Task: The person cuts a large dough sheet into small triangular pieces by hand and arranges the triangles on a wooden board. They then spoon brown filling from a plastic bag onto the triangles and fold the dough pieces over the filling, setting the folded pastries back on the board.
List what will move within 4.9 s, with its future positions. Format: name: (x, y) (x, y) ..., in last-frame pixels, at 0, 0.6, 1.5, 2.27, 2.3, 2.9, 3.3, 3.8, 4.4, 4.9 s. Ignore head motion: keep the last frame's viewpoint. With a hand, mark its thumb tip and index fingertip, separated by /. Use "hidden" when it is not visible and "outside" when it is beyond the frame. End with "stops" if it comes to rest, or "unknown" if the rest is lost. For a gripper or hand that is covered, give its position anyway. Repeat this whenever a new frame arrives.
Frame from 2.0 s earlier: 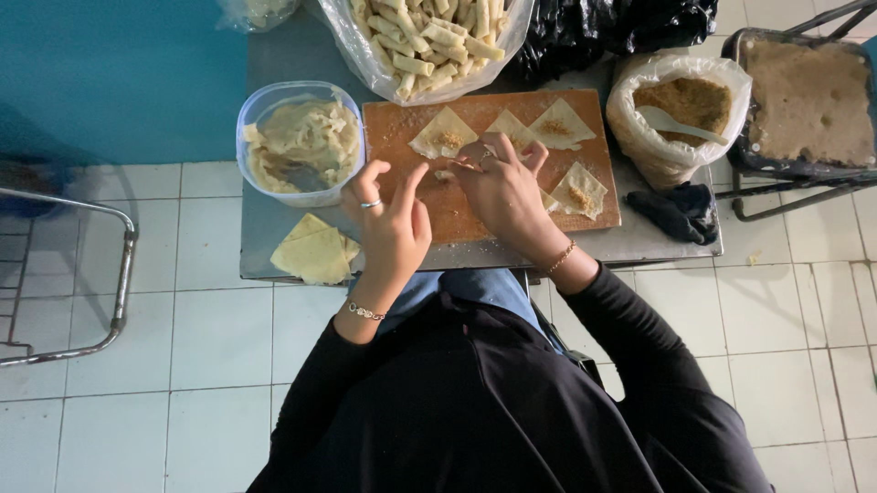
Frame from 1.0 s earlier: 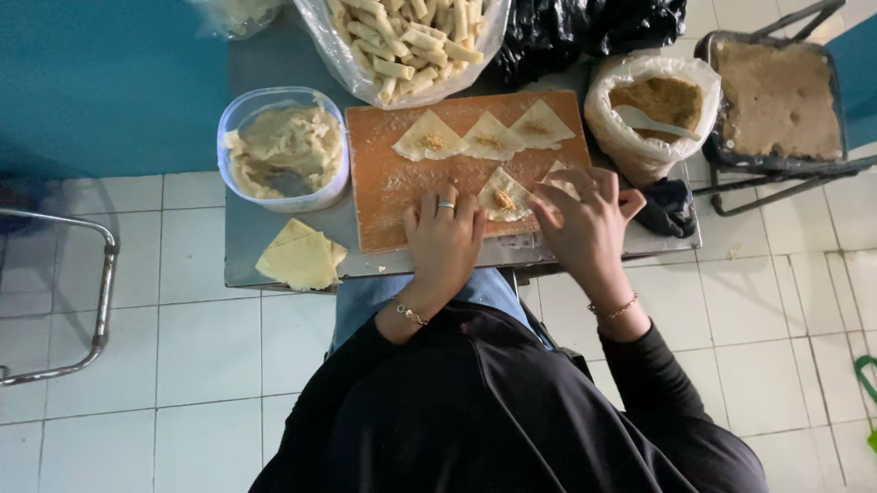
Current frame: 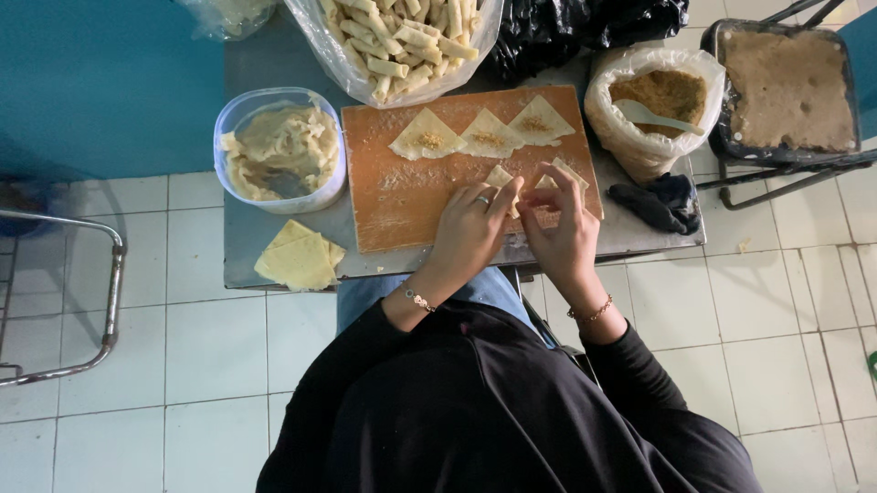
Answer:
dough wrapper with brown filling: (504, 189) (504, 188) (501, 179) (499, 178) (499, 178) (500, 179) (502, 178) (498, 167) (497, 161) (477, 192)
left hand: (501, 213)/(517, 176) (497, 222)/(504, 193) (488, 201)/(497, 183) (479, 204)/(490, 186) (477, 205)/(491, 188) (488, 203)/(484, 193) (488, 204)/(487, 191) (484, 218)/(488, 192) (474, 198)/(481, 152) (432, 215)/(440, 171)
right hand: (521, 204)/(543, 167) (512, 221)/(525, 164) (514, 201)/(511, 196) (506, 201)/(507, 191) (506, 202)/(507, 190) (509, 202)/(501, 196) (504, 198)/(504, 186) (513, 194)/(502, 179) (511, 185)/(497, 164) (486, 204)/(478, 195)

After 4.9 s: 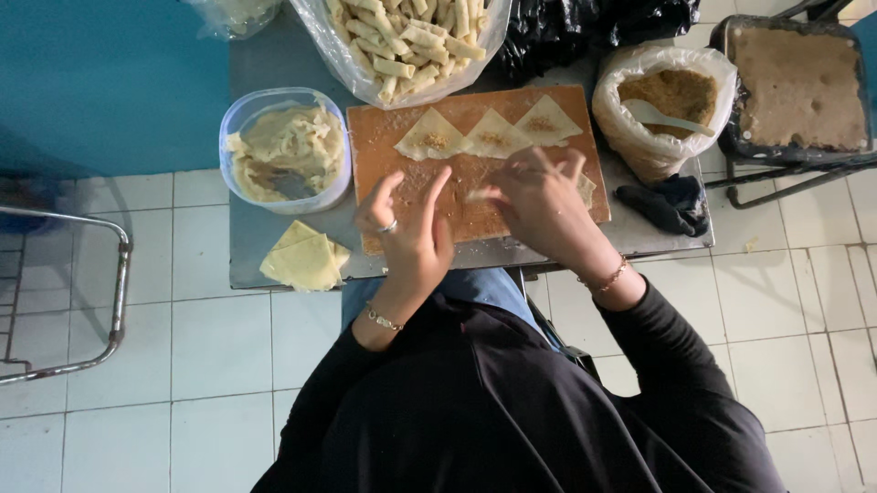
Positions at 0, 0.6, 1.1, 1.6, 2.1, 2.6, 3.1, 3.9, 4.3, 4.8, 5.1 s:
dough wrapper with brown filling: (584, 189) (584, 189) (584, 189) (583, 188) (583, 182) (583, 182) (576, 180) (574, 174) stops
left hand: (437, 214)/(445, 171) (502, 209)/(499, 193) (530, 211)/(536, 192) (557, 194)/(571, 173) (565, 202)/(582, 176) (566, 201)/(563, 192) (554, 210)/(547, 205) (568, 195)/(555, 196) (556, 192)/(565, 180) (548, 195)/(554, 172) (551, 188)/(556, 180)
right hand: (491, 204)/(483, 195) (536, 136)/(544, 76) (591, 193)/(599, 179) (593, 188)/(608, 178) (595, 186)/(623, 154) (591, 197)/(636, 143) (587, 209)/(615, 154) (586, 196)/(596, 154) (578, 187)/(584, 179) (579, 196)/(579, 181) (576, 191)/(576, 183)

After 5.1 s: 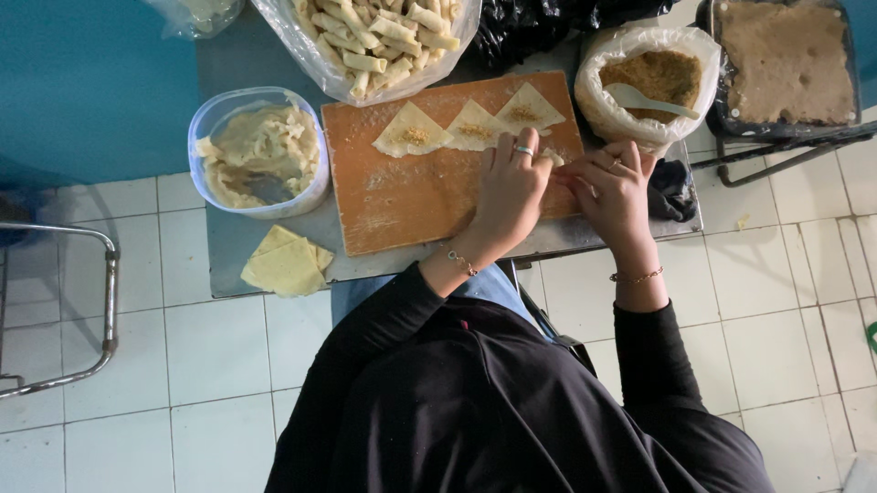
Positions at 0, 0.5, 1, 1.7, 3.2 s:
left hand: (539, 177)/(543, 169) (549, 176)/(547, 170) (533, 186)/(529, 176) (520, 182)/(540, 144) (389, 139)/(386, 129)
right hand: (564, 179)/(564, 170) (555, 182)/(565, 171) (568, 173)/(557, 161) (564, 173)/(550, 147) (438, 130)/(441, 114)

